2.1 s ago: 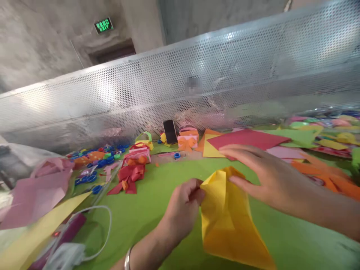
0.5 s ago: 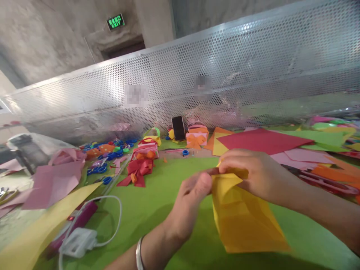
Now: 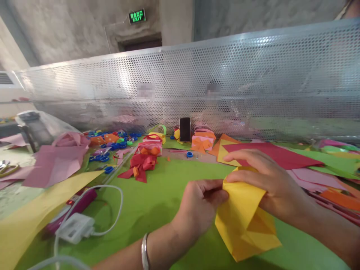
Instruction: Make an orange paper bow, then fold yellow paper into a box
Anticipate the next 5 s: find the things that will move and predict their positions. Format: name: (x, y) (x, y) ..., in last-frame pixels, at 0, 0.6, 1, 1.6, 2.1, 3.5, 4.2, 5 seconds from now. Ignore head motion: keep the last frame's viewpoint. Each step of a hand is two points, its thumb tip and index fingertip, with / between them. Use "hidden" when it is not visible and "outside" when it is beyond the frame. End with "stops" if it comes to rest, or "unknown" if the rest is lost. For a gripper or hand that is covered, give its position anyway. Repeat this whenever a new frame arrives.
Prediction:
folded yellow paper: (246, 215) (248, 218) (251, 218) (247, 218) (248, 219) (255, 220) (255, 232) (243, 233)
left hand: (232, 194)/(241, 193) (223, 200)/(236, 201) (231, 197)/(238, 193) (238, 199)/(240, 195) (240, 205)/(239, 196) (223, 188)/(228, 200) (240, 201)/(248, 207) (225, 187)/(213, 174)
right hand: (241, 183)/(227, 183) (246, 185)/(236, 189) (237, 192)/(241, 197) (251, 186)/(234, 183) (255, 184)/(236, 183) (252, 171)/(234, 168) (264, 191)/(238, 199) (240, 189)/(234, 187)

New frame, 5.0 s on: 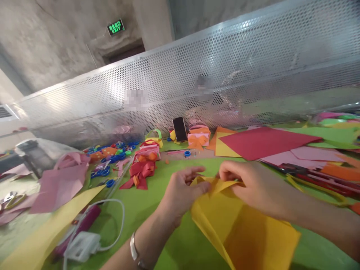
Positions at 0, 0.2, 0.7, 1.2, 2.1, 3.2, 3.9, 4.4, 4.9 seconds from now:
folded yellow paper: (242, 227) (245, 224) (250, 228) (251, 231) (251, 236) (258, 233) (248, 236) (236, 243) (244, 247)
left hand: (218, 184)/(207, 171) (216, 190)/(215, 178) (209, 190)/(210, 183) (213, 191)/(214, 186) (197, 201)/(211, 192) (211, 199)/(207, 188) (214, 182)/(212, 183) (220, 205)/(219, 196) (238, 199)/(226, 192)
right hand: (236, 183)/(229, 182) (232, 175)/(223, 173) (219, 177)/(219, 184) (222, 167)/(220, 184) (222, 194)/(218, 187) (229, 179)/(228, 184) (225, 194)/(219, 203) (233, 195)/(228, 204) (230, 199)/(230, 204)

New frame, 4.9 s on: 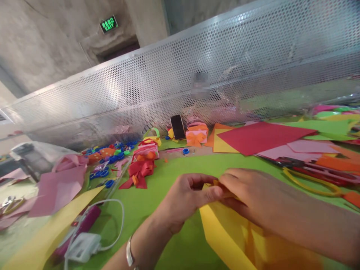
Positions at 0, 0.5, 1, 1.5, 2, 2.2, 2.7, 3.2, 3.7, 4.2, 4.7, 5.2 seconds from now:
folded yellow paper: (242, 240) (236, 230) (235, 229) (232, 233) (211, 215) (216, 196) (215, 202) (232, 189) (228, 184) (230, 184) (235, 186) (237, 201)
left hand: (234, 194)/(223, 187) (215, 190)/(206, 181) (209, 180)/(206, 190) (214, 183)/(211, 175) (189, 154)/(198, 166) (198, 164)/(204, 170) (197, 162)/(200, 175) (218, 193)/(209, 191) (214, 190)/(212, 192) (213, 189)/(209, 199) (231, 201)/(219, 199) (233, 224)/(223, 213)
right hand: (228, 194)/(229, 199) (216, 187)/(217, 187) (218, 187)/(223, 188) (216, 192)/(225, 193) (211, 176)/(222, 180) (213, 160)/(219, 167) (209, 165)/(216, 173) (236, 156)/(236, 170) (239, 191)/(243, 197) (238, 187)/(253, 197) (251, 192)/(262, 205) unknown

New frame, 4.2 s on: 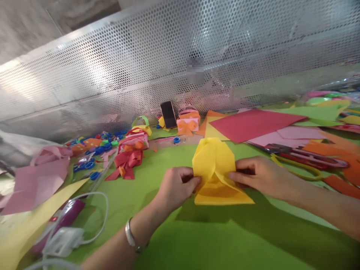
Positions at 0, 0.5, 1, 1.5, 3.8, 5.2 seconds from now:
folded yellow paper: (217, 174) (222, 175) (223, 191) (232, 204) (225, 204) (206, 168)
left hand: (200, 179)/(195, 189) (216, 192)/(204, 189) (217, 214)/(208, 203) (237, 231)/(228, 223) (210, 208)/(202, 208) (212, 192)/(208, 173)
right hand: (224, 176)/(239, 185) (237, 181)/(246, 193) unknown

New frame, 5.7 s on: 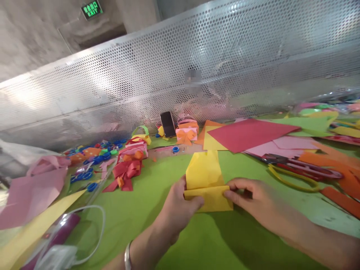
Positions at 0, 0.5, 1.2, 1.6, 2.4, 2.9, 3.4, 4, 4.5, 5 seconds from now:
folded yellow paper: (206, 182) (206, 182) (217, 204) (224, 210) (222, 208) (224, 211) (227, 226) (229, 232) (233, 233) (236, 234)
left hand: (206, 202)/(204, 179) (208, 196)/(205, 177) (219, 208)/(213, 201) (216, 217)/(222, 203) (211, 208)/(213, 205) (205, 193)/(208, 195) (204, 198)/(204, 204) (197, 203)/(203, 204) (202, 202)/(211, 210) (206, 205)/(213, 206)
right hand: (221, 191)/(227, 199) (222, 188)/(225, 190) (222, 201)/(216, 198) (229, 201)/(232, 213) unknown

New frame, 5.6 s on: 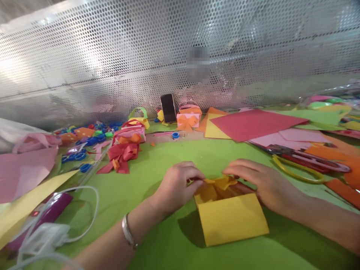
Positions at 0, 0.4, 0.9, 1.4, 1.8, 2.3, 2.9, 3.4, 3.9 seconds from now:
folded yellow paper: (229, 211) (230, 210) (230, 212) (231, 212) (230, 213) (230, 214) (232, 217) (230, 232) (232, 244)
left hand: (204, 181)/(206, 185) (201, 176)/(202, 179) (202, 177)/(203, 180) (201, 177)/(203, 181) (202, 178)/(207, 182) (203, 178)/(208, 182) (206, 182)/(212, 176) (217, 178)/(219, 188) (219, 183)/(222, 189)
right hand: (232, 180)/(223, 178) (226, 175)/(229, 172) (225, 172)/(236, 180) (234, 172)/(223, 178) (228, 174)/(229, 175) (226, 174)/(226, 178) (227, 173)/(218, 153) (221, 182)/(221, 187) (222, 186)/(222, 196)

